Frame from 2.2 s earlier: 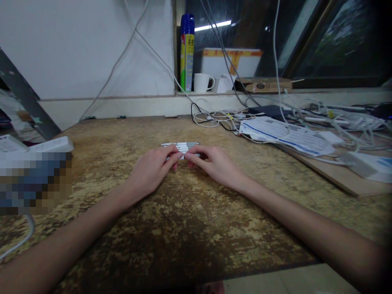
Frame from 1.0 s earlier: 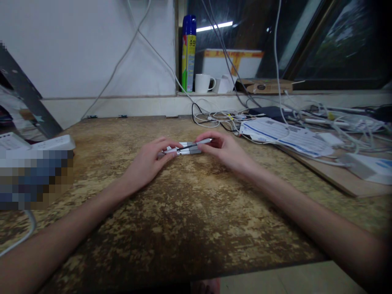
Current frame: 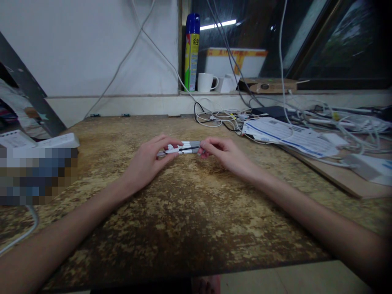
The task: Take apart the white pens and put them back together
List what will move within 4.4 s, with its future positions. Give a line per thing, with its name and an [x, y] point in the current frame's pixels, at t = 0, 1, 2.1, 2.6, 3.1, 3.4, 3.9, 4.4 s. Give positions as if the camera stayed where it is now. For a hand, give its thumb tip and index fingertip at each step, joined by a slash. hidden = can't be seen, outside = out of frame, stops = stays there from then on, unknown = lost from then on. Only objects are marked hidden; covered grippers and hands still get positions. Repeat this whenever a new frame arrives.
white pen: [170, 151] [161, 148] [160, 148] [160, 148] [158, 147] [158, 148] [164, 150] [168, 155]
grey pen grip: [203, 150] [214, 137] [215, 138] [220, 148] [218, 136] [220, 136] [218, 137] [205, 151]
left hand: [179, 154]/[182, 148] [168, 149]/[169, 147] [165, 152]/[170, 147] [168, 150]/[173, 146] [167, 147]/[168, 145] [166, 147]/[170, 146] [170, 150]/[173, 148] [175, 157]/[178, 153]
right hand: [200, 143]/[200, 155] [205, 137]/[205, 140] [206, 140]/[205, 143] [212, 131]/[213, 150] [208, 136]/[208, 140] [208, 138]/[208, 139] [207, 140]/[208, 139] [195, 155]/[194, 155]

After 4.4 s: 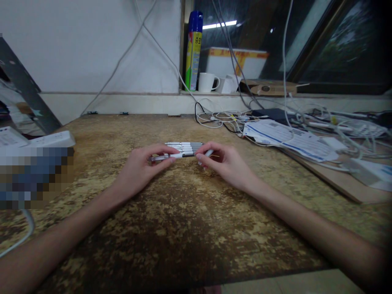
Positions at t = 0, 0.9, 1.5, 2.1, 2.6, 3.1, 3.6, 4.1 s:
white pen: [169, 157] [165, 153] [176, 157] [180, 160] [181, 161] [182, 160] [182, 163] [179, 153]
grey pen grip: [208, 154] [211, 145] [200, 151] [201, 158] [199, 160] [199, 157] [197, 163] [199, 157]
left hand: [176, 159]/[179, 155] [174, 154]/[176, 150] [179, 159]/[182, 156] [182, 164]/[185, 159] [183, 165]/[186, 159] [183, 163]/[185, 159] [182, 164]/[184, 162] [178, 155]/[180, 153]
right hand: [197, 157]/[196, 157] [205, 146]/[204, 144] [198, 156]/[192, 151] [196, 158]/[190, 150] [198, 157]/[190, 151] [195, 163]/[195, 164] [193, 162]/[197, 175] [196, 154]/[203, 173]

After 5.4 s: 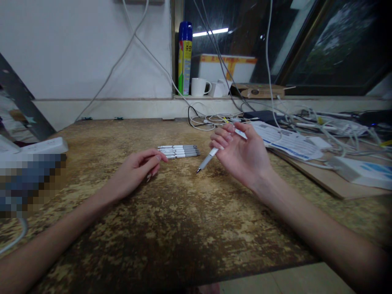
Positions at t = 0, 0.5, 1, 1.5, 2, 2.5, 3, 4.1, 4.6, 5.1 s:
right hand: [233, 121]/[239, 132] [234, 120]/[237, 129] [235, 120]/[238, 126] [234, 119]/[236, 123] [236, 117]/[235, 121] [237, 118]/[235, 121] [236, 118]/[236, 121] [239, 116]/[237, 123] stops

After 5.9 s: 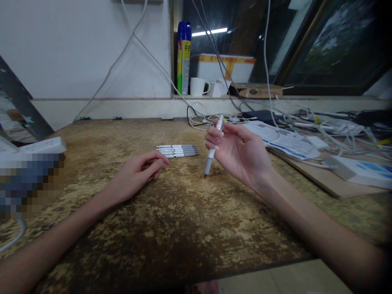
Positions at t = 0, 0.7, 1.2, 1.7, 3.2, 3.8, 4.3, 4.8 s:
white pen: [213, 148] [178, 163] [179, 188] [181, 191] stops
grey pen grip: [208, 167] [196, 165] [198, 186] [199, 190] stops
left hand: [167, 163]/[169, 166] [165, 162]/[163, 163] [164, 198]/[168, 190] [164, 199]/[168, 188] [170, 160]/[171, 165] [175, 163]/[175, 165] [175, 163]/[174, 166] [175, 162]/[172, 170]
right hand: [221, 121]/[221, 126] [190, 156]/[194, 169] [194, 195]/[196, 188] [193, 174]/[192, 178] [192, 159]/[192, 169] [187, 164]/[187, 167] stops

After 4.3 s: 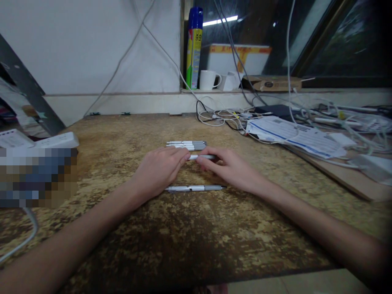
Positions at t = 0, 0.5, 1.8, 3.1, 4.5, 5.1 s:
white pen: [191, 157] [190, 157] [181, 153] [174, 147] [170, 152] [169, 151]
grey pen grip: [206, 157] [204, 157] [215, 144] [222, 151] [224, 145] [231, 155]
left hand: [188, 158]/[185, 162] [187, 158]/[183, 166] [186, 155]/[195, 151] [180, 149]/[183, 147] [178, 153]/[179, 151] [177, 152]/[179, 151]
right hand: [196, 160]/[197, 166] [198, 160]/[198, 163] [207, 146]/[205, 145] [216, 135]/[216, 151] [212, 139]/[211, 147] [219, 130]/[224, 154]

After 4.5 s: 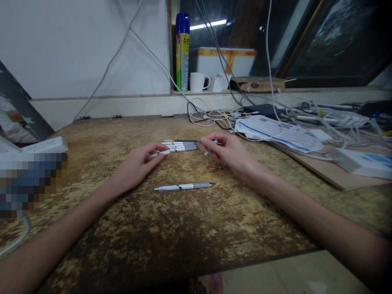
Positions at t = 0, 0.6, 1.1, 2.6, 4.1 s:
grey pen grip: [211, 145] [217, 154] [208, 153] [221, 152] [200, 159]
left hand: [168, 155]/[170, 152] [167, 154]/[170, 152] [167, 153]/[169, 151] [169, 153]/[174, 151] [174, 158]/[178, 156]
right hand: [199, 139]/[200, 148] [205, 131]/[211, 153] [201, 138]/[205, 151] [209, 128]/[216, 151] [196, 146]/[192, 156]

